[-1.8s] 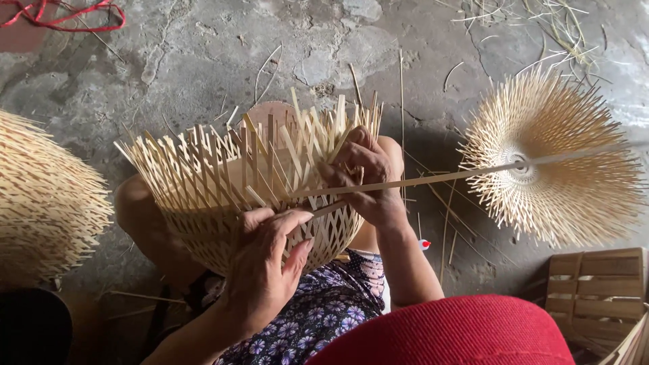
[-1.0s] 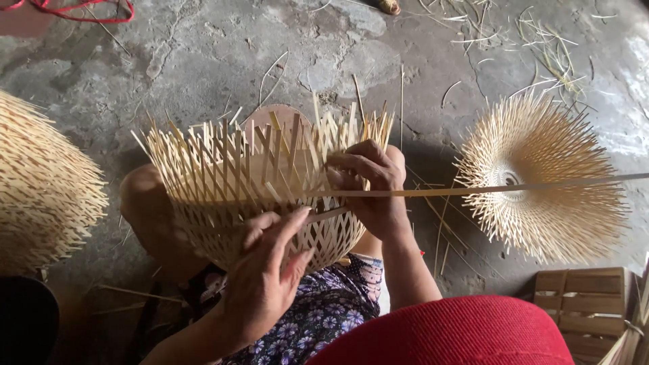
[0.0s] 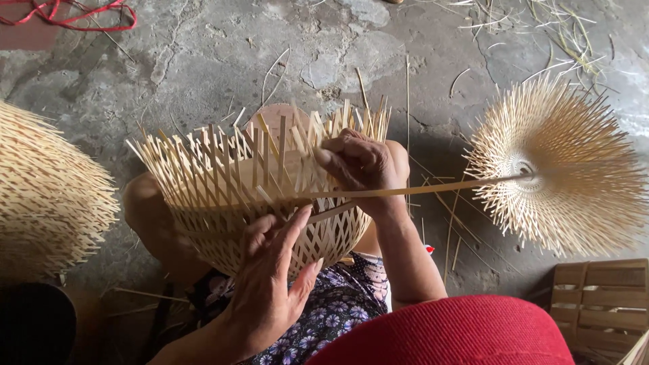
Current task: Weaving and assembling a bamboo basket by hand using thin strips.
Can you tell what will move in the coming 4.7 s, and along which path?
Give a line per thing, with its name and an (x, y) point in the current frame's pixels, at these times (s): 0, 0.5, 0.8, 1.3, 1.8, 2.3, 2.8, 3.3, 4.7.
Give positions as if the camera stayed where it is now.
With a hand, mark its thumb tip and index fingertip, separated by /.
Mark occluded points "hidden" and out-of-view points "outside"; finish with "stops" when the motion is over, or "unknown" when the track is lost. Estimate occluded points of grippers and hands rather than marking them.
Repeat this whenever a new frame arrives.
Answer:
long thin bamboo strip: (436, 189) (443, 192) (434, 172) (408, 164) (423, 164) (461, 196) (460, 196) (404, 169) (463, 205)
left hand: (320, 264)/(300, 209) (297, 231)/(284, 199) (296, 220)/(293, 193) (292, 215)/(314, 203) (306, 214)/(309, 212) (311, 223)/(308, 196) (310, 219)/(310, 197) (297, 216)/(328, 202) (307, 214)/(298, 201)
right hand: (322, 154)/(323, 153) (347, 162)/(354, 140) (361, 219)/(359, 203) (348, 247)/(348, 216) (351, 255)/(345, 222) (346, 193)/(352, 177) (340, 181)/(343, 183) (359, 232)/(357, 207) (318, 194)/(324, 174)

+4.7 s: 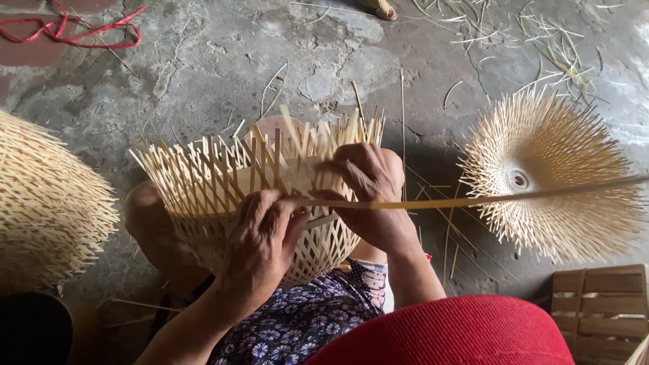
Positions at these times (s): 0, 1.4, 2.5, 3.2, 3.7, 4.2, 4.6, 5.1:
partly woven bamboo basket: (264, 191) (260, 195) (301, 204) (307, 203) (324, 202) (291, 199) (261, 210) (261, 210)
long thin bamboo strip: (451, 203) (414, 156) (385, 179) (389, 178) (409, 181) (377, 178) (416, 174) (392, 166)
left hand: (303, 217)/(294, 203) (304, 200)/(292, 193) (283, 207)/(269, 209) (278, 207)/(259, 211) unknown
right hand: (314, 197)/(319, 178) (327, 190)/(334, 182) (325, 238)/(320, 226) (328, 247)/(324, 235) (330, 242)/(326, 232) (323, 242)/(320, 230) (339, 212)/(344, 197) (333, 213)/(352, 207)

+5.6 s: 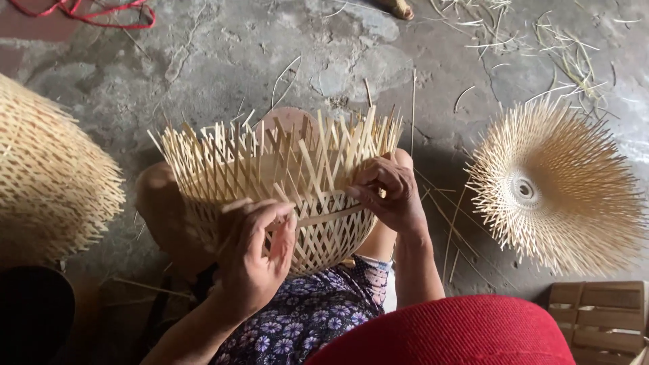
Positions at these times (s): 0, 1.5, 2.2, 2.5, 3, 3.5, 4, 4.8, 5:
partly woven bamboo basket: (279, 188) (288, 189) (281, 191) (273, 195) (267, 197) (273, 194) (274, 195) (290, 196) (290, 197)
long thin bamboo strip: (350, 191) (403, 149) (396, 155) (341, 191) (329, 191) (331, 190) (338, 191) (344, 191) (342, 194)
left hand: (296, 221)/(286, 210) (313, 190)/(304, 189) (327, 183)/(328, 159) (293, 233)/(277, 191) (287, 254)/(261, 227) (283, 262)/(269, 223) (280, 201)/(266, 196) (291, 188)/(271, 185) (289, 191)/(279, 188)

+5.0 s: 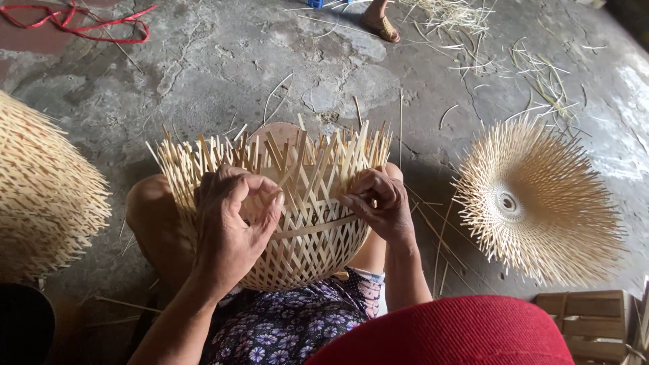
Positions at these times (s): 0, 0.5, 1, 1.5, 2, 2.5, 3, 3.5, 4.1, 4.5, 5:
partly woven bamboo basket: (282, 205) (282, 204) (260, 217) (276, 202) (277, 198) (274, 200) (273, 206) (275, 204) (269, 211) (274, 206) (261, 197)
long thin bamboo strip: (333, 202) (398, 192) (394, 198) (387, 185) (381, 201) (420, 210) (410, 206) (461, 229) (460, 215) (436, 195) (367, 195)
left hand: (280, 199)/(271, 196) (201, 197)/(173, 178) (162, 207)/(145, 195) (240, 218)/(232, 213) (294, 220)/(292, 199) (300, 221)/(294, 201) (301, 218)/(295, 204) (302, 219)/(296, 206) (306, 216)/(298, 202) (311, 215)/(291, 210) (297, 228)/(288, 204)
right hand: (339, 199)/(360, 199) (410, 196)/(408, 193) (388, 192)/(383, 167) (374, 188)/(384, 170) (325, 198)/(327, 187) (321, 199)/(334, 185) (314, 194)/(317, 180) (310, 203)/(312, 191) (300, 195)/(309, 178) (313, 199)/(313, 179) (297, 207)/(298, 177)

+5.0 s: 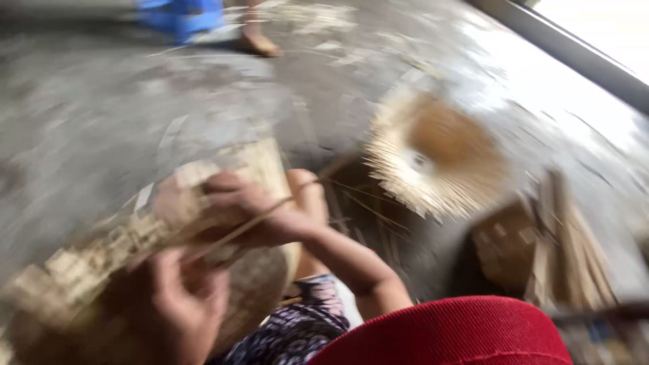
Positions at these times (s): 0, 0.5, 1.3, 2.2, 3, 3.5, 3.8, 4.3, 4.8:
partly woven bamboo basket: (162, 259) (223, 247) (166, 268) (165, 268) (156, 273) (153, 273) (150, 271) (142, 277) (137, 272)
long thin bamboo strip: (279, 205) (312, 220) (281, 231) (293, 147) (263, 159) (255, 170) (276, 164) (247, 182) (239, 181)
left hand: (217, 270)/(196, 251) (215, 265)/(206, 250) (194, 259)/(177, 248) (187, 257)/(176, 256) (192, 238)/(167, 243) (189, 233)/(164, 248) (176, 238)/(160, 248) (171, 242)/(152, 247) (167, 247)/(150, 246)
right hand: (208, 249)/(196, 220) (208, 263)/(185, 252) (186, 250)/(185, 227) (202, 253)/(194, 244) (217, 226)/(213, 218) (216, 230)/(214, 223) (217, 225)/(212, 218) (205, 256)/(196, 252) (247, 306)/(227, 271)

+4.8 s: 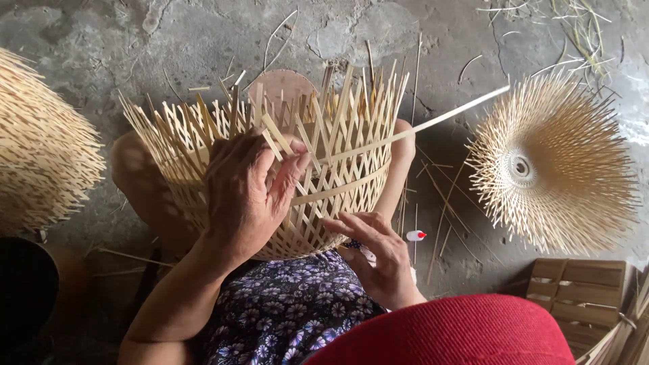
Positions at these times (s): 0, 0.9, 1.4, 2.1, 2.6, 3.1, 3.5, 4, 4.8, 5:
partly woven bamboo basket: (272, 167) (280, 173) (271, 163) (278, 168) (279, 168) (283, 170) (285, 166) (285, 168) stops
long thin bamboo strip: (411, 131) (438, 131) (406, 118) (420, 121) (427, 126) (427, 127) (434, 125) (419, 124) (439, 129) (350, 166)
left hand: (305, 159)/(294, 149) (290, 159)/(257, 123) (308, 246)/(277, 193) (293, 243)/(272, 196) (293, 241)/(274, 200) (290, 226)/(278, 198) (317, 163)/(293, 153) (313, 155)/(288, 161) (299, 198)/(277, 173) (304, 195)/(291, 176)
right hand: (336, 251)/(340, 211) (353, 161)/(353, 156) (319, 177)/(311, 163) (321, 177)/(299, 171) (324, 176)/(303, 173) (327, 177)/(324, 168) (345, 230)/(361, 190) (334, 244)/(359, 187) (359, 156)/(368, 148) (354, 165)/(366, 157)

